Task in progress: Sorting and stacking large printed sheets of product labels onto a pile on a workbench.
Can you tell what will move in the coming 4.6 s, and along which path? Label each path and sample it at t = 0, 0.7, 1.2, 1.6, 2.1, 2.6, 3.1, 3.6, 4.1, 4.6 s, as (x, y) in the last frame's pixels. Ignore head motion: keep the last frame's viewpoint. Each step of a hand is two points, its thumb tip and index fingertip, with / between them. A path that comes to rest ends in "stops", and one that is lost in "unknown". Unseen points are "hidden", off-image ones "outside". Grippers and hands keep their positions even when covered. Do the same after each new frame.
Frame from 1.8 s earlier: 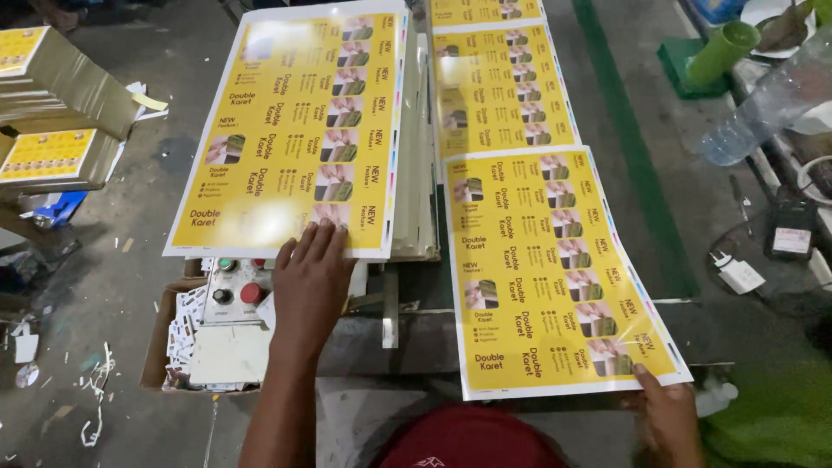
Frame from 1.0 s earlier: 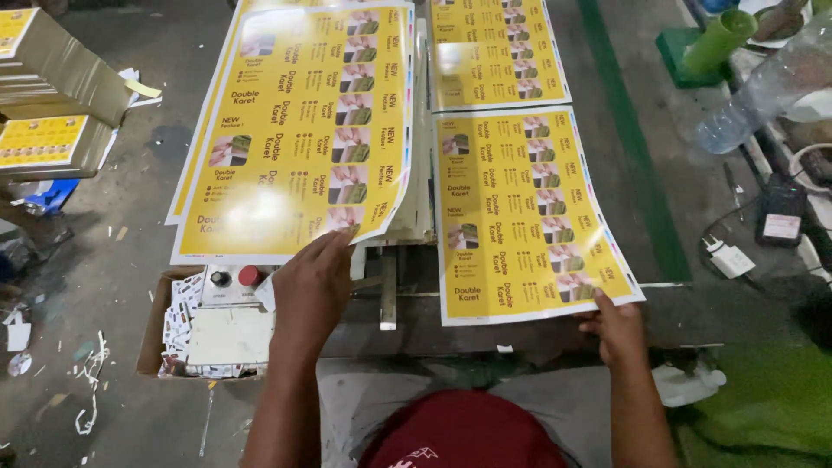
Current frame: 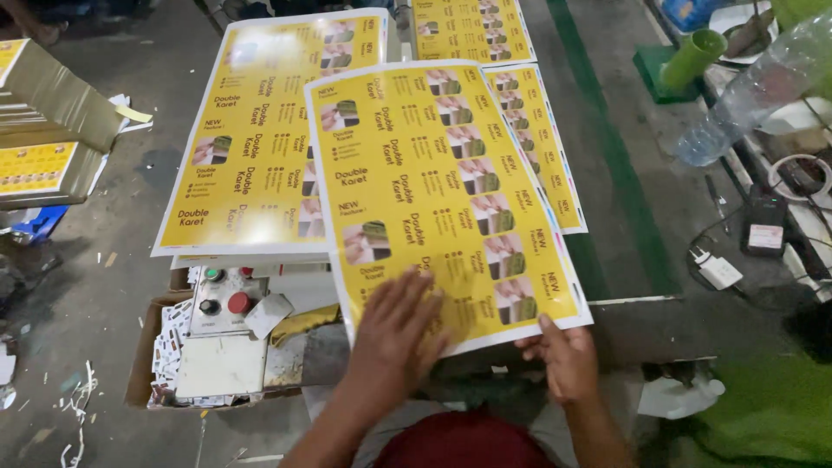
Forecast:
yellow printed label sheet: (435, 202) (528, 253) (515, 249) (507, 211) (470, 82) stops
yellow printed label sheet: (270, 130) (270, 130) (297, 141) (303, 153) (379, 194) (467, 225) (523, 260) (515, 252) (502, 207) (470, 52)
yellow printed label sheet: hidden hidden hidden (281, 138) (281, 138) (281, 138) (281, 138) (277, 147) (304, 165) (387, 195)
left hand: (446, 329)/(436, 290) (342, 268)/(328, 241) (335, 256)/(332, 245) (354, 269)/(348, 262) (478, 320)/(476, 301) (375, 271)/(360, 242) (340, 269)/(316, 239) (304, 237)/(302, 229) (354, 269)/(351, 260) (487, 329)/(481, 303)
right hand: (545, 322)/(537, 311) (621, 359)/(617, 356) (605, 356)/(600, 356) (588, 310)/(589, 303) (507, 335)/(493, 319) (594, 336)/(587, 324) (631, 366)/(624, 360) (616, 361)/(611, 356) (587, 310)/(593, 298) (510, 337)/(496, 318)

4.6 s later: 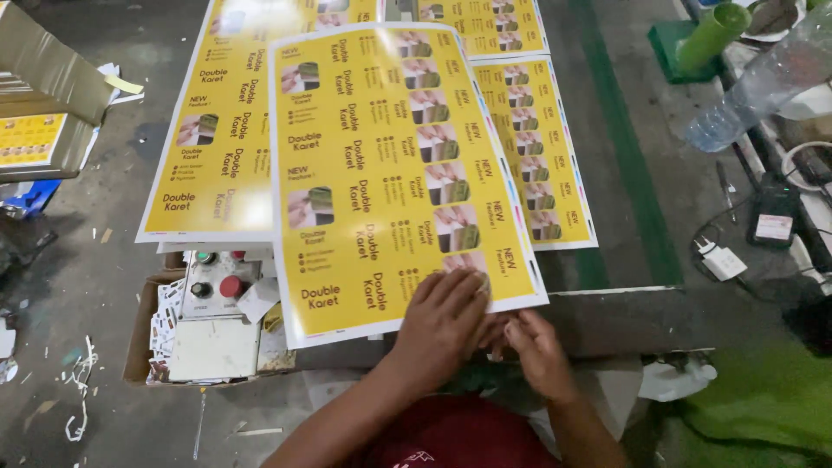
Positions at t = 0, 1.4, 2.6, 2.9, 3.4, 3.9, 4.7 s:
yellow printed label sheet: (390, 175) (519, 239) (490, 74) stops
yellow printed label sheet: (234, 124) (283, 132) (446, 188) (519, 228) (531, 251) (518, 239) (464, 59)
yellow printed label sheet: hidden hidden (273, 121) (273, 121) (276, 122) (282, 129) (310, 144)
left hand: (488, 319)/(484, 292) (315, 228)/(313, 212) (475, 324)/(461, 279) (362, 246)/(329, 205) (338, 260)/(324, 224) (338, 270)/(326, 236) (389, 247)/(390, 242)
right hand: (510, 326)/(497, 307) (606, 361)/(599, 352) (563, 313)/(557, 296) (620, 345)/(615, 336) (627, 363)/(622, 364) (611, 342)/(604, 345) (538, 314)/(540, 286)

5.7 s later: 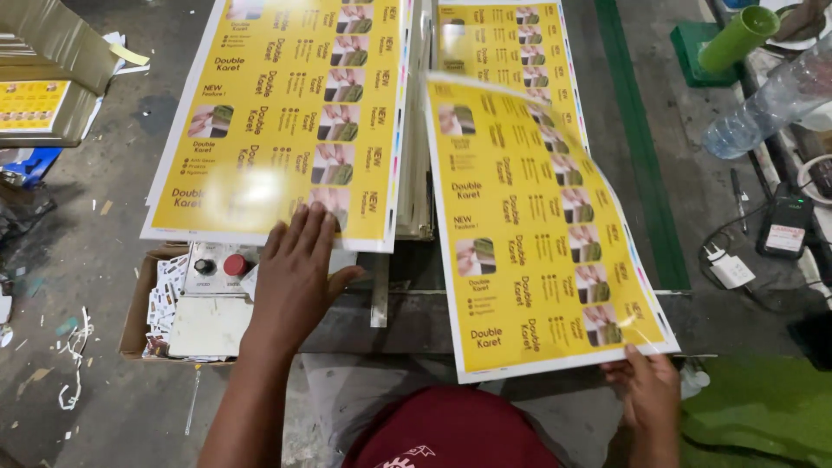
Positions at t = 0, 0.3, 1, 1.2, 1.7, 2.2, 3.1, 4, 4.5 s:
yellow printed label sheet: (536, 227) (546, 243) (524, 199) (523, 53) (523, 53) (523, 53) (523, 53) (523, 53) hidden
yellow printed label sheet: (289, 114) (294, 116) (295, 113) (284, 118) (401, 169) (506, 208) (527, 230) (500, 28) (500, 28)
yellow printed label sheet: hidden hidden (372, 221) (372, 221) (372, 221) (372, 221) (288, 126) (380, 165) (486, 190)
left hand: (358, 269)/(327, 216) (329, 234)/(329, 215) (300, 231)/(305, 213) (300, 228)/(309, 216) (495, 318)/(490, 286) (382, 273)/(360, 225) (333, 265)/(332, 234) (479, 301)/(477, 272) (406, 292)/(395, 257)
right hand: (631, 348)/(626, 342) (638, 364)/(635, 361) (603, 312)/(600, 306) (598, 328)/(606, 312) (509, 309)/(497, 290) (614, 335)/(610, 325) (608, 349)/(606, 345) (508, 318)/(498, 294) (604, 315)/(599, 305)

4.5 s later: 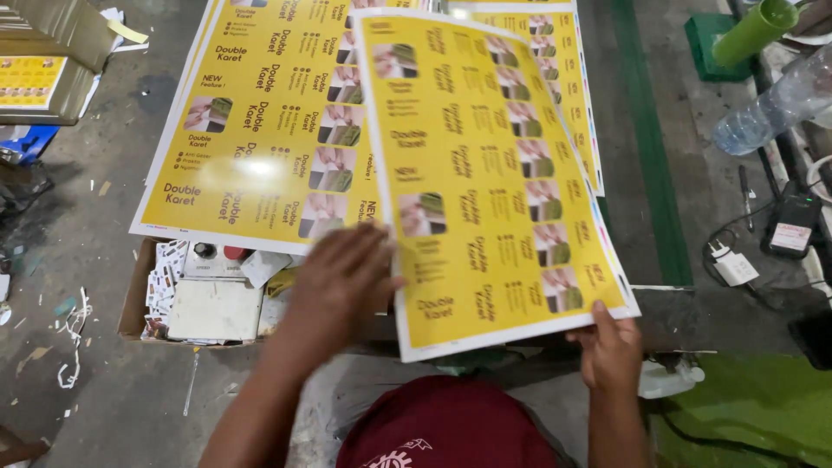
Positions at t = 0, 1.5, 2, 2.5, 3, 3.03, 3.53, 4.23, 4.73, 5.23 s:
yellow printed label sheet: (484, 179) (521, 176) (505, 44) stops
yellow printed label sheet: (273, 120) (322, 92) (362, 138) (465, 182) (546, 238) (547, 241) (526, 229) (499, 42) stops
yellow printed label sheet: hidden (235, 120) (235, 120) (235, 120) (279, 106) (279, 104) (279, 108) (284, 140) (385, 179) (520, 223)
left hand: (402, 282)/(391, 246) (242, 202)/(252, 210) (480, 286)/(473, 259) (448, 307)/(442, 271) (330, 255)/(328, 231) (327, 250)/(326, 229) (320, 240)/(317, 228) (366, 274)/(358, 257) (473, 327)/(475, 282) (349, 228)/(304, 175)
right hand: (600, 306)/(595, 296) (606, 301)/(622, 291) (525, 304)/(514, 281) (602, 298)/(601, 283) (651, 343)/(647, 337) (649, 344)/(646, 338) (609, 325)/(603, 324) (572, 301)/(573, 282) unknown

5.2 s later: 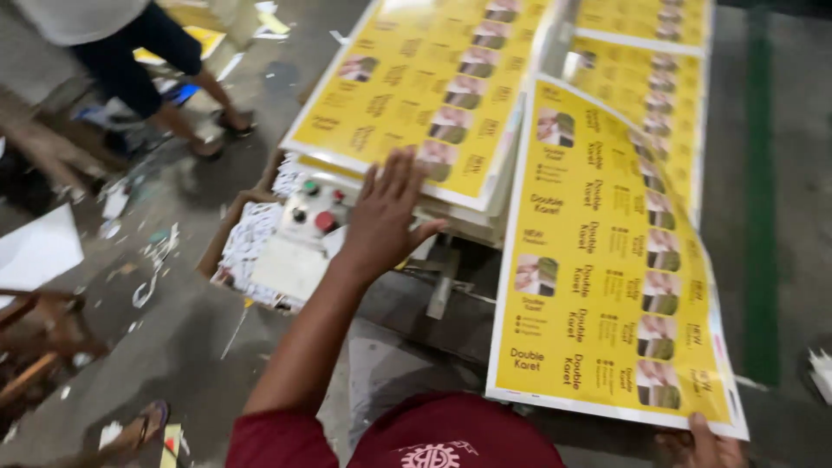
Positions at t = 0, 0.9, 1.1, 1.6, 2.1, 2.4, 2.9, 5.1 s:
yellow printed label sheet: (605, 260) (607, 239) (612, 219) (674, 61) (674, 61) (674, 61) (674, 61) hidden
yellow printed label sheet: (422, 85) (437, 93) (443, 90) (516, 153) (566, 218) (623, 260) (622, 269) outside
left hand: (446, 222)/(419, 164) (427, 204)/(427, 196) (426, 210)/(428, 204) (552, 305)/(554, 286) (471, 223)/(471, 191) (456, 229)/(434, 182) (421, 167)/(419, 154) (434, 207)/(435, 186)
right hand: (694, 429)/(698, 405) (659, 373)/(655, 367) (661, 363)/(665, 354) (565, 328)/(560, 303) (647, 366)/(643, 352) (665, 409)/(661, 396) (657, 415)/(655, 404) unknown

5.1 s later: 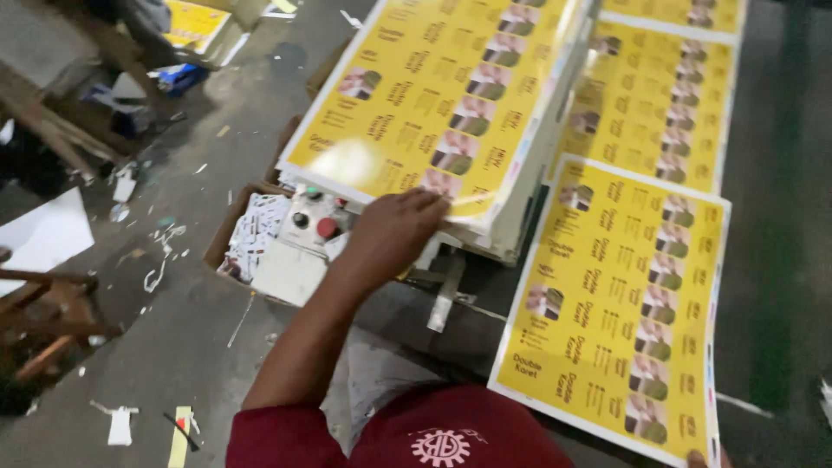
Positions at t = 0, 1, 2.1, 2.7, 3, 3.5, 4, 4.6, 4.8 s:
yellow printed label sheet: hidden (651, 239) outside stops
yellow printed label sheet: (435, 91) (449, 107) (627, 258) (647, 294) (639, 276) (696, 83) stops
yellow printed label sheet: hidden (364, 59) (364, 59) (448, 80) (455, 79) (500, 147) (555, 210) (619, 274) (615, 294)
left hand: (442, 226)/(444, 204) (448, 245)/(457, 228) (470, 250)/(450, 196) (432, 215)/(439, 195) (435, 188)/(433, 183) (497, 312)/(504, 299) (564, 390)/(576, 340) (455, 241)/(439, 197) (442, 223)/(439, 200)

